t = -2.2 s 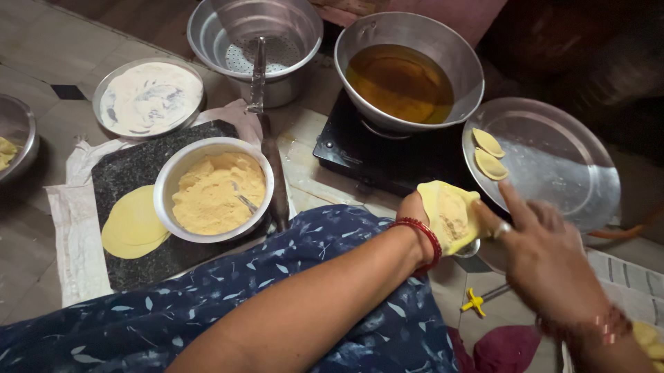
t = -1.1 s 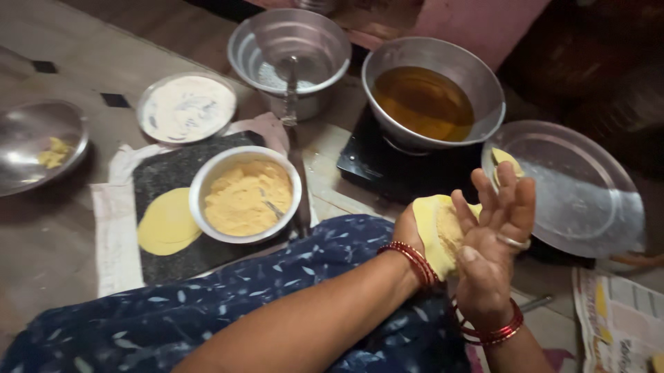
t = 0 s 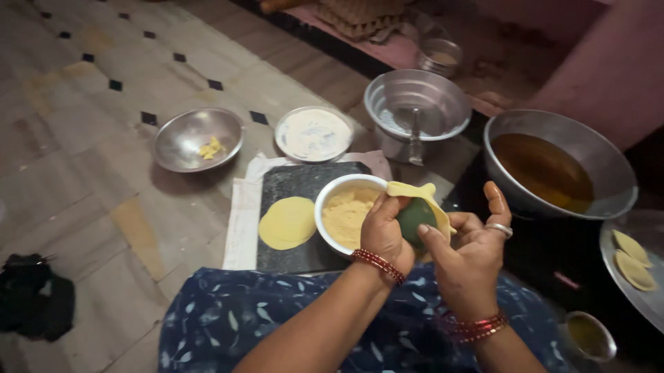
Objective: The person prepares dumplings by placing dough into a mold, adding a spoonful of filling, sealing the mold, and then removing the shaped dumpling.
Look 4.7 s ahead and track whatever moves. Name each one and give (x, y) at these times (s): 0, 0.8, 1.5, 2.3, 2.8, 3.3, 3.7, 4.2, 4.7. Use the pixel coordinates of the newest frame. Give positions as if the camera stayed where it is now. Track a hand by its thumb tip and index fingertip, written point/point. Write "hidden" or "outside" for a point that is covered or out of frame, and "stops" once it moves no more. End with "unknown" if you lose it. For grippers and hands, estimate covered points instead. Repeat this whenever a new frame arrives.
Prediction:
green dumpling mold: (416, 221) (378, 207) (375, 224) (359, 274) (342, 285) (328, 272) (322, 268) (311, 223) (335, 224)
filled yellow dumpling: (435, 210) (391, 197) hidden hidden hidden hidden hidden hidden hidden
yellow dough trimming: hidden hidden (400, 209) (381, 238) (365, 253) (362, 244) (375, 234) (211, 120) (213, 151)
left hand: (402, 192)/(407, 185) (365, 199)/(367, 194) (364, 205)/(376, 204) (359, 254)/(372, 259) (348, 267)/(356, 276) (326, 259)/(351, 256) (312, 255)/(345, 251) (301, 213)/(312, 210) (339, 218)/(354, 215)
right hand: (425, 229)/(488, 185) (382, 216)/(419, 186) (394, 215)/(427, 175) (388, 229)/(375, 224) (353, 247)/(349, 250) (352, 242)/(339, 236) (347, 200)/(344, 209) (210, 77)/(225, 60) (326, 197)/(335, 161)

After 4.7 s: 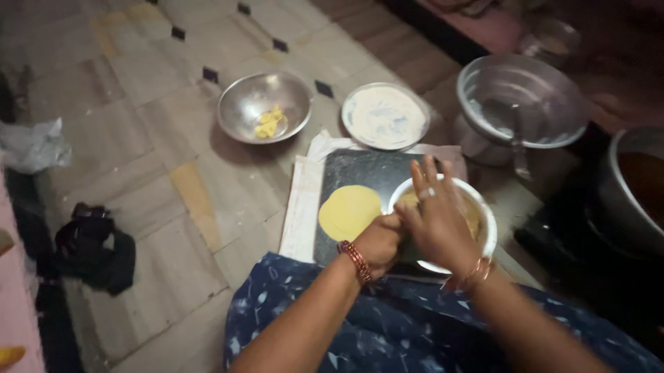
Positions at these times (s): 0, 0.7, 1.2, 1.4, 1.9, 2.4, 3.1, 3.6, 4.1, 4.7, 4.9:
green dumpling mold: (409, 231) (452, 239) (459, 238) (452, 229) (474, 210) (508, 210) (502, 176) (458, 199) (482, 217) (474, 216) (458, 207)
filled yellow dumpling: hidden hidden (467, 241) (467, 234) hidden hidden (499, 199) outside outside outside outside
left hand: (416, 226)/(431, 223) (449, 247)/(442, 231) (454, 253)/(453, 225) (441, 229)/(451, 218) (491, 241)/(475, 213) (529, 244)/(507, 212) (507, 193)/(490, 155) (436, 183)/(461, 175) (472, 194)/(487, 197) (463, 194)/(481, 195) (444, 189)/(468, 187)
right hand: (407, 203)/(423, 163) (472, 225)/(459, 209) (490, 223)/(481, 207) (496, 222)/(482, 211) (467, 228)/(463, 211) (488, 218)/(485, 200) (520, 201)/(504, 194) outside outside outside outside

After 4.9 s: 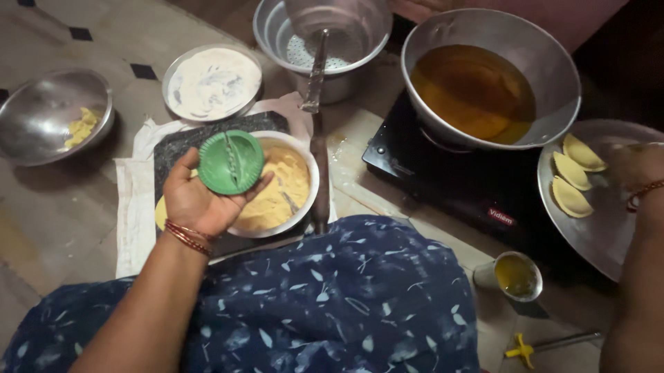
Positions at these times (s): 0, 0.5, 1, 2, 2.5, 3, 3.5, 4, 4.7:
green dumpling mold: (230, 162) (85, 170) (36, 189) (50, 169) (31, 174) (28, 183) hidden hidden hidden
round yellow dough sheet: (161, 211) (161, 211) (161, 211) (161, 211) (157, 219) (58, 229) (48, 202) (134, 196) (145, 226)
left hand: (196, 148)/(238, 136) (26, 179)/(66, 146) outside/(11, 173) (11, 175)/(32, 151) outside/(11, 155) outside/(3, 166) (71, 185)/(105, 157) (133, 179)/(167, 162) (156, 190)/(189, 176)
right hand: (619, 131)/(607, 135) (494, 66)/(481, 68) (203, 201)/(198, 181) (152, 189)/(148, 181) (152, 201)/(146, 191) (100, 219)/(114, 214) (89, 159)/(100, 157) (161, 156)/(176, 152) (148, 186)/(154, 185)

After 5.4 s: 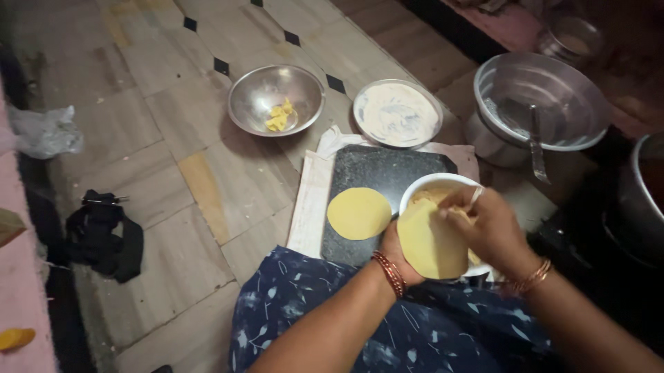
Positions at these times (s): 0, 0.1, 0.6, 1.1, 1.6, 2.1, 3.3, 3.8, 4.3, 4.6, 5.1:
round yellow dough sheet: (432, 240) (437, 241) (439, 245) (418, 231) (393, 208) (392, 209) (402, 215) (402, 215) (394, 206) (403, 207) (424, 208)
small metal spoon: (459, 252) (459, 252) (459, 252) (459, 252) (460, 229) hidden (453, 212) (453, 215) (453, 218) (470, 208) (439, 205)
left hand: (420, 204)/(450, 205) (427, 209)/(451, 206) (431, 214)/(450, 211) (408, 200)/(433, 200) (376, 182)/(400, 182) (375, 184)/(400, 183) (389, 188)/(411, 189) (388, 189)/(412, 187) (378, 182)/(397, 180) (393, 184)/(405, 179) (410, 186)/(431, 182)
right hand: (444, 217)/(447, 208) (440, 222)/(441, 212) (440, 225)/(445, 216) (476, 237)/(471, 231) (466, 239)/(468, 233) (461, 234)/(462, 229) (469, 218)/(465, 218) (467, 225)/(467, 225) (460, 226)/(462, 230) (479, 221)/(476, 218) (451, 227)/(448, 215)

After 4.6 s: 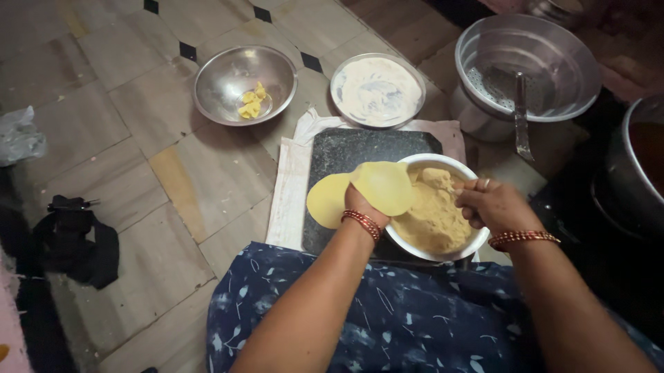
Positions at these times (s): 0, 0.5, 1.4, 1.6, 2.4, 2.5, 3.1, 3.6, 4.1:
round yellow dough sheet: (382, 188) (403, 187) (389, 182) (386, 179) (385, 176) (389, 178) (410, 189) (410, 187) (412, 193)
small metal spoon: (446, 184) (412, 185) (440, 198) (441, 197) (446, 195) (448, 191) (418, 191) (409, 184) hidden
left hand: (368, 165)/(381, 159) (387, 166)/(408, 159) (372, 161)/(387, 158) (366, 159)/(382, 155) (362, 157)/(379, 153) (368, 159)/(386, 155) (391, 168)/(408, 164) (387, 167)/(406, 162) (390, 169)/(409, 166)
right hand: (457, 197)/(454, 194) (426, 207)/(424, 194) (436, 228)/(440, 215) (432, 212)/(428, 209) (455, 207)/(449, 199) (465, 204)/(456, 195) (432, 209)/(426, 194) (422, 210)/(418, 195) (468, 202)/(467, 188)

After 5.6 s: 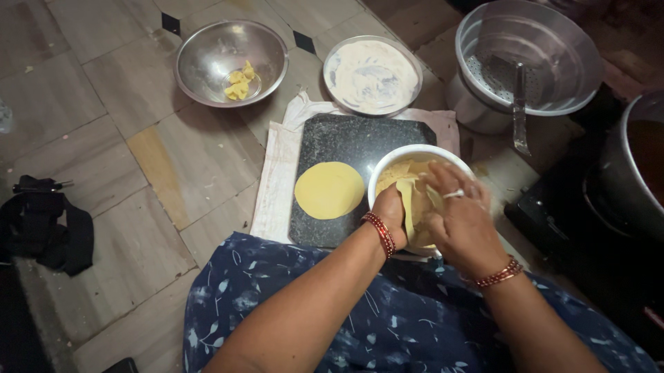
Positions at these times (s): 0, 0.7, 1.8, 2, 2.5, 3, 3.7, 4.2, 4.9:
round yellow dough sheet: (414, 205) (405, 198) (401, 186) (468, 203) outside outside outside outside outside
left hand: (411, 177)/(426, 180) (394, 166)/(416, 163) (391, 158)/(415, 155) (457, 175)/(488, 172) outside outside outside outside outside
right hand: (428, 216)/(426, 172) (418, 231)/(416, 173) (451, 221)/(449, 190) (612, 271)/(600, 234) outside outside outside outside outside

